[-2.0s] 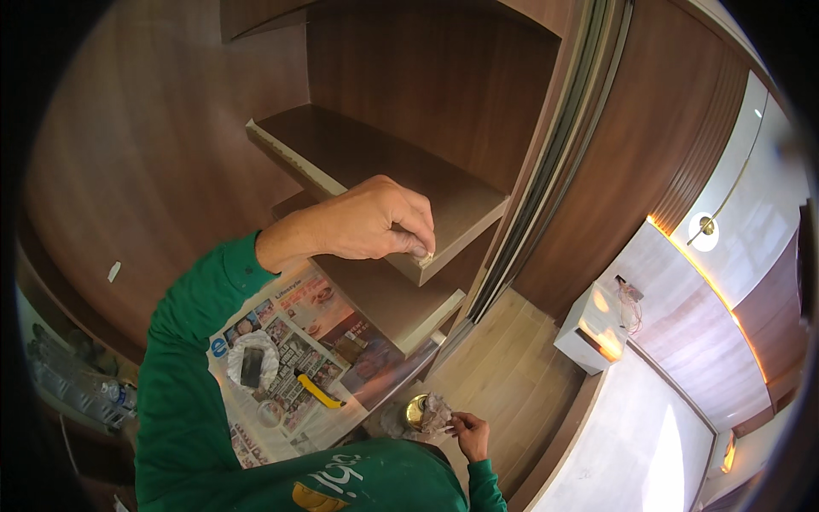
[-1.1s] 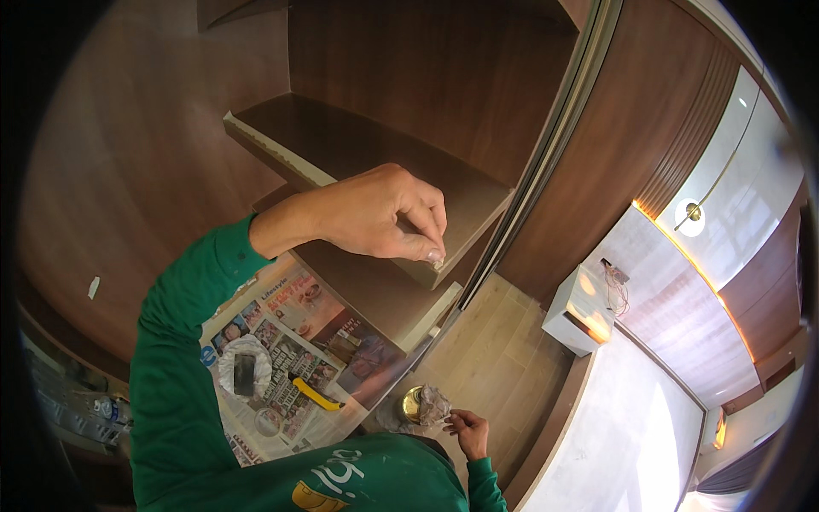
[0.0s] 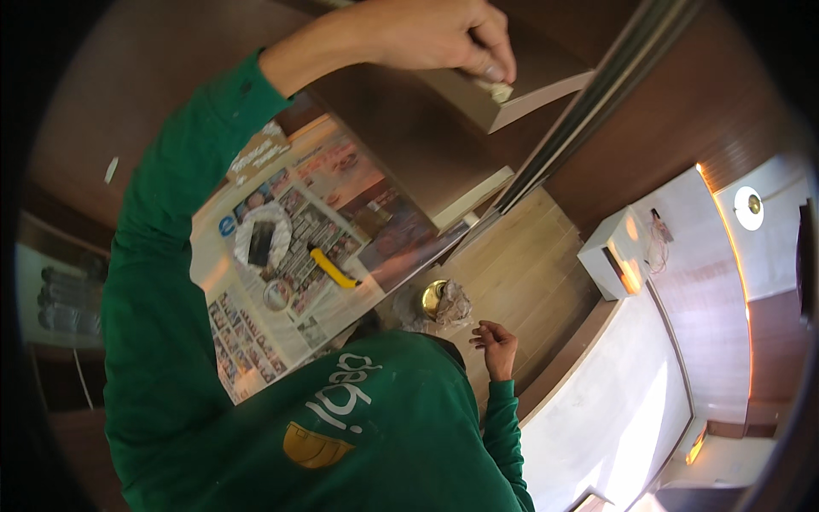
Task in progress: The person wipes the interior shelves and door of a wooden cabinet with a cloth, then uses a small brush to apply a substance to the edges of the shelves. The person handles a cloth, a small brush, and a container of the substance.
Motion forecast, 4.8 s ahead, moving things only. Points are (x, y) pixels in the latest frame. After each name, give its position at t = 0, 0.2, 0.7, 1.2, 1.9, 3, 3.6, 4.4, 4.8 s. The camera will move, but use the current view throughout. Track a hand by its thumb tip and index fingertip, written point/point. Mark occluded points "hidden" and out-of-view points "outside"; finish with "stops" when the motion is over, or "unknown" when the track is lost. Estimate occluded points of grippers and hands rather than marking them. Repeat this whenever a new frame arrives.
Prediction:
small thin paintbrush: (489, 333) (498, 338) (477, 318) (405, 259) (407, 267) (481, 359) (499, 366) (506, 376) (506, 375)
small square container of brown stain: (371, 219) (371, 219) (371, 219) (371, 219) (362, 217) (453, 289) (475, 295) (482, 306) (484, 315)
left hand: (507, 72)/(516, 68) (391, 19)/(410, 13) (335, 280)/(330, 270) (383, 250)/(348, 223) (370, 247)/(348, 220) (418, 288)/(449, 247) (439, 291)/(477, 252) (441, 302)/(480, 259) (448, 317)/(485, 270)
right hand: (483, 326)/(479, 323) (492, 332)/(488, 328) (469, 315)/(464, 311) (402, 244)/(394, 245) (413, 256)/(402, 255) (473, 358)/(480, 346) (490, 363)/(493, 355) (497, 370)/(499, 361) (502, 372)/(504, 361)

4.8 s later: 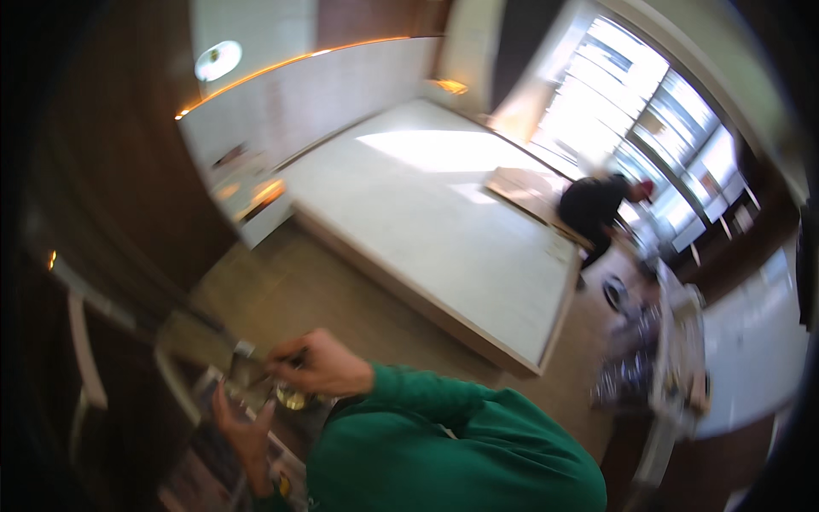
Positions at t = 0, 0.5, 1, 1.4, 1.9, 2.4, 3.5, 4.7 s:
small thin paintbrush: (279, 362) (240, 399) (216, 443) (213, 460) (194, 447) (222, 416) (296, 378) (305, 369)
small square container of brown stain: (248, 379) (230, 416) (224, 473) (220, 485) (213, 480) (207, 458) (212, 371) (223, 373)
left hand: (268, 403)/(224, 374) (260, 436)/(208, 428) (258, 481)/(214, 492) (252, 489)/(216, 506) (243, 482)/(207, 500) (236, 471)/(193, 470) (229, 397)/(196, 373) (240, 398)/(206, 373)
right hand: (274, 368)/(268, 365) (240, 399)/(240, 397) (215, 454)/(216, 449) (209, 468)/(209, 463) (196, 452)/(196, 450) (217, 429)/(208, 425) (297, 386)/(281, 379) (305, 377)/(287, 369)

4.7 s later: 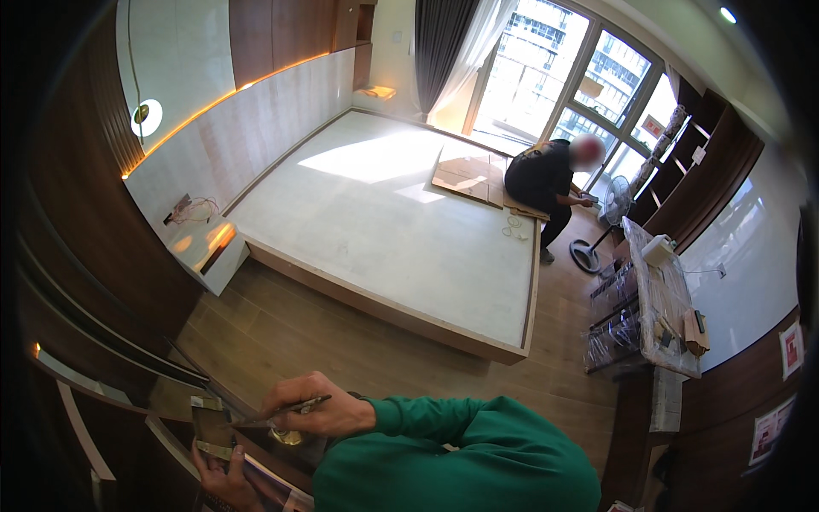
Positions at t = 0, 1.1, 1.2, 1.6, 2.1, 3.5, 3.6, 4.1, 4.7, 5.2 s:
small thin paintbrush: (279, 412) (271, 413) (270, 413) (273, 410) (287, 384) (237, 469) outside (152, 408) (123, 397) (126, 401)
small square container of brown stain: (212, 429) (216, 430) (216, 430) (214, 431) (218, 422) outside outside outside stops
left hand: (234, 450)/(198, 432) (237, 451)/(200, 433) (236, 450)/(200, 434) (236, 451)/(200, 434) (249, 441)/(203, 430) outside outside unknown
right hand: (281, 419)/(263, 415) (273, 416)/(257, 414) (273, 416)/(257, 414) (273, 415)/(259, 414) (292, 385)/(281, 383) (237, 490)/(234, 491) outside (155, 390)/(151, 400) (125, 377)/(121, 387) (128, 377)/(122, 389)

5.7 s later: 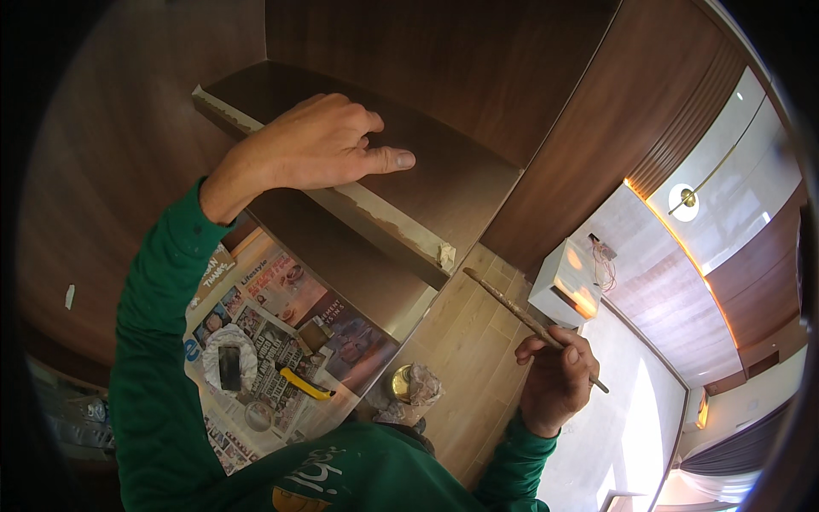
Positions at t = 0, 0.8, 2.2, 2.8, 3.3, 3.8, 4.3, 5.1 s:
small thin paintbrush: (535, 329) (528, 321) (528, 328) (528, 320) (551, 335) (487, 349) (430, 347) (503, 312)
left hand: (399, 167)/(362, 128) (406, 153)/(352, 156) (400, 149)/(361, 142) (400, 146)/(361, 151) (398, 149)/(359, 142) (421, 172)/(365, 132) (417, 158)/(368, 147) (409, 162)/(363, 153)
right hand: (571, 355)/(547, 327) (566, 343)/(543, 319) (568, 350)/(543, 325) (570, 341)/(544, 317) (584, 357)/(563, 334) (474, 347)/(466, 298) (406, 349)/(426, 274) (536, 333)/(514, 310)

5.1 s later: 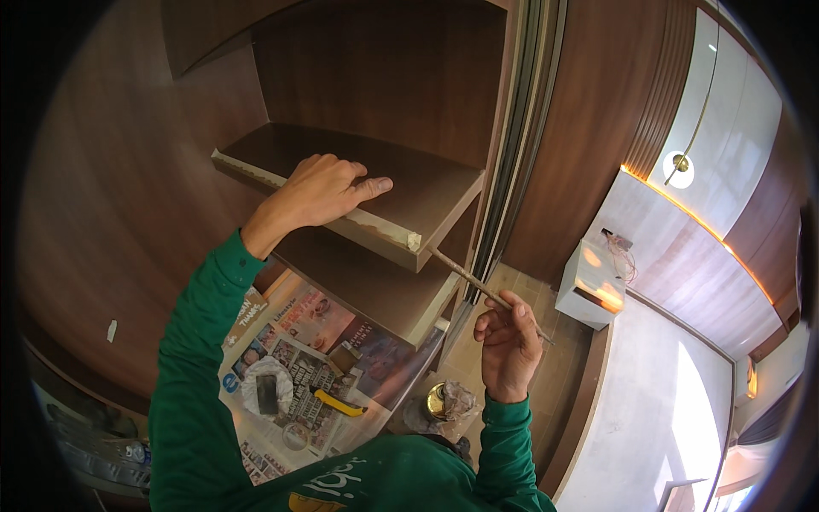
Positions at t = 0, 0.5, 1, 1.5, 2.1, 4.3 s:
small thin paintbrush: (490, 294) (514, 322) (454, 352) (457, 342) (488, 359) (587, 263)
left hand: (386, 184)/(355, 185) (382, 181)/(351, 183) (385, 188)/(349, 195) (386, 190)/(352, 195) (377, 183)/(353, 172) (371, 396)/(366, 349)
right hand: (524, 307)/(501, 292) (545, 345)/(524, 323) (453, 375)/(453, 350) (457, 362)/(455, 337) (491, 381)/(490, 355) (604, 270)/(598, 287)

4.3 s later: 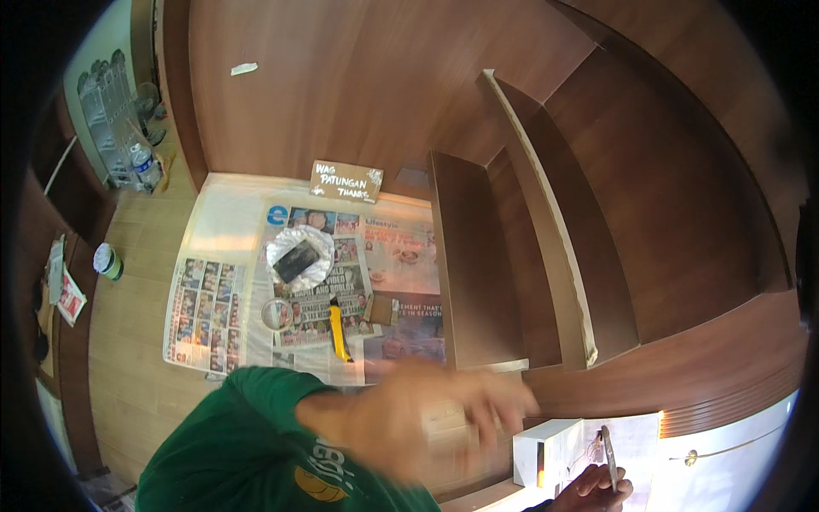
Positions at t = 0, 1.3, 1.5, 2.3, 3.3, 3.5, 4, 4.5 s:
small thin paintbrush: (610, 461) (543, 455) (544, 468) (637, 368) (626, 310) (632, 315) (633, 326) (635, 312)
left hand: (487, 442)/(515, 403) (524, 228)/(542, 252) (512, 240)/(526, 232) (504, 220)/(544, 197) (494, 209)/(538, 185) stops
right hand: (614, 476)/(597, 480) (566, 497)/(551, 463) (571, 501)/(553, 472) (661, 382)/(645, 365) (651, 313)/(639, 306) (657, 317)/(645, 309) (660, 326)/(647, 321) (661, 314)/(648, 309)

